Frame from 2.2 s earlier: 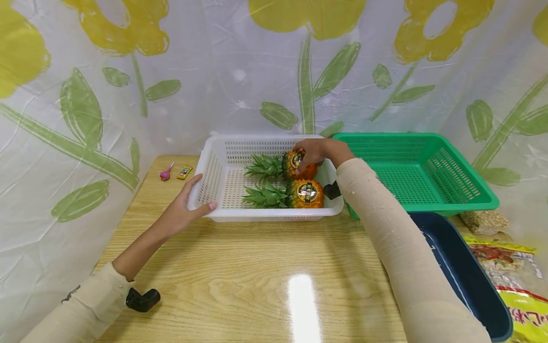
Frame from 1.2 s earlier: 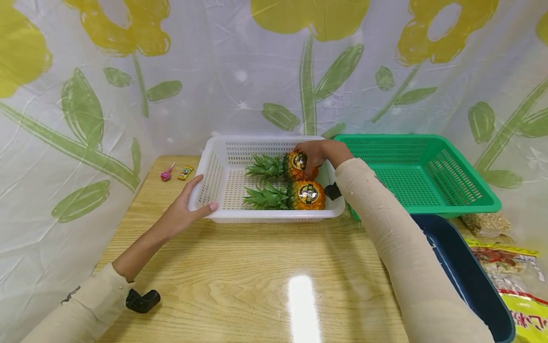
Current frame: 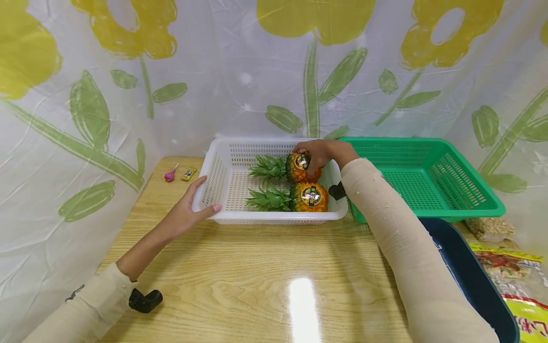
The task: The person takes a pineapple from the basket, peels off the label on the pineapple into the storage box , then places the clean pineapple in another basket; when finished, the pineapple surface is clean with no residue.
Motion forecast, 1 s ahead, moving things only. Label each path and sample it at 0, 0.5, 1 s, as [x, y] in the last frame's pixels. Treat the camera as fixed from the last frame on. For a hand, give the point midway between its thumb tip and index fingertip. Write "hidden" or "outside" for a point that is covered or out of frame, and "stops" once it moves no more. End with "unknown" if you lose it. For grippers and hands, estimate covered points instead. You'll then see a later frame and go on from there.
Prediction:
round black and gold label: [302, 160] [305, 155] [310, 152]

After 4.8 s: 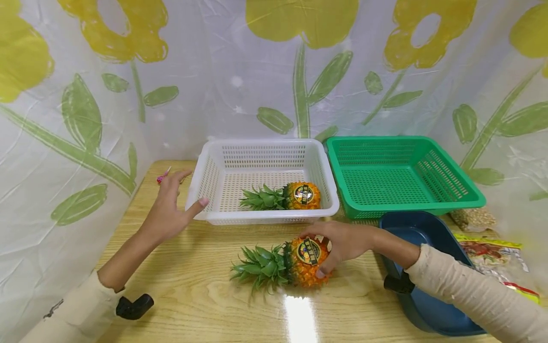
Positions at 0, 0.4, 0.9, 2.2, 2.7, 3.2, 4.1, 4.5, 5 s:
left hand: [197, 185] [225, 209] [266, 247] [270, 258] stops

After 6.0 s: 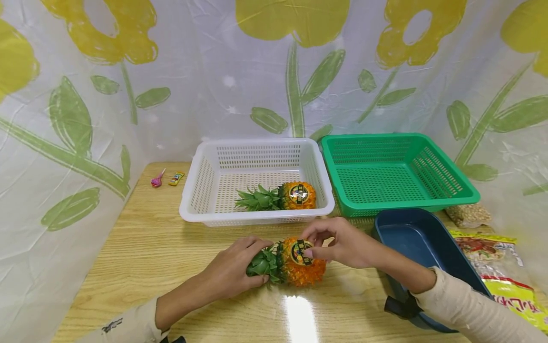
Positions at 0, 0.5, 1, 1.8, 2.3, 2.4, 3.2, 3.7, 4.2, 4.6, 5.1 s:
round black and gold label: [302, 252] [312, 250] [332, 239] [367, 240] [390, 238] [392, 238] [393, 242] [390, 242] stops
right hand: [296, 247] [306, 243] [326, 231] [360, 231] [382, 228] [383, 228] [381, 231] [379, 235] [380, 233] [380, 231] [382, 229]

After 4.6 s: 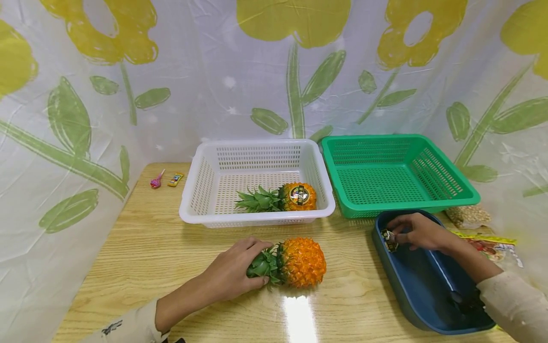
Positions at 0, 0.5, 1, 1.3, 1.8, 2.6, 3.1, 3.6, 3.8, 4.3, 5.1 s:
right hand: [380, 232] [382, 230] [381, 226] [384, 228] [372, 233] [331, 238] [308, 240] [293, 248] [291, 249] [285, 254] [283, 258]

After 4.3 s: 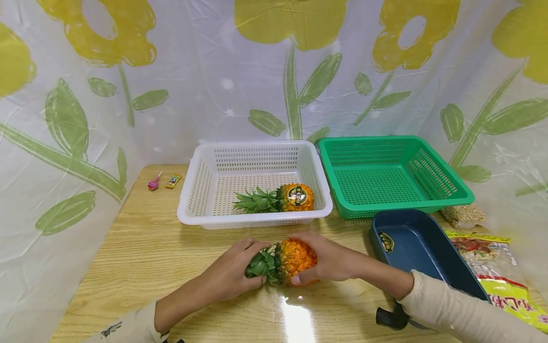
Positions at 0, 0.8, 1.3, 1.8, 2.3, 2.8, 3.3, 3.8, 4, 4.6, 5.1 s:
orange pineapple with green crown: [281, 263] [282, 263] [282, 263] [286, 263] [296, 262] [304, 258] [311, 253] [314, 251] [315, 248] [318, 242] [327, 231]
left hand: [263, 260] [263, 259] [264, 261] [265, 262] [259, 249] [245, 229] [235, 216] [230, 215] [230, 216] [228, 221] [227, 221]
right hand: [284, 254] [281, 258] [282, 260] [287, 259] [298, 258] [308, 253] [314, 248] [316, 245] [317, 243] [321, 237] [328, 226]

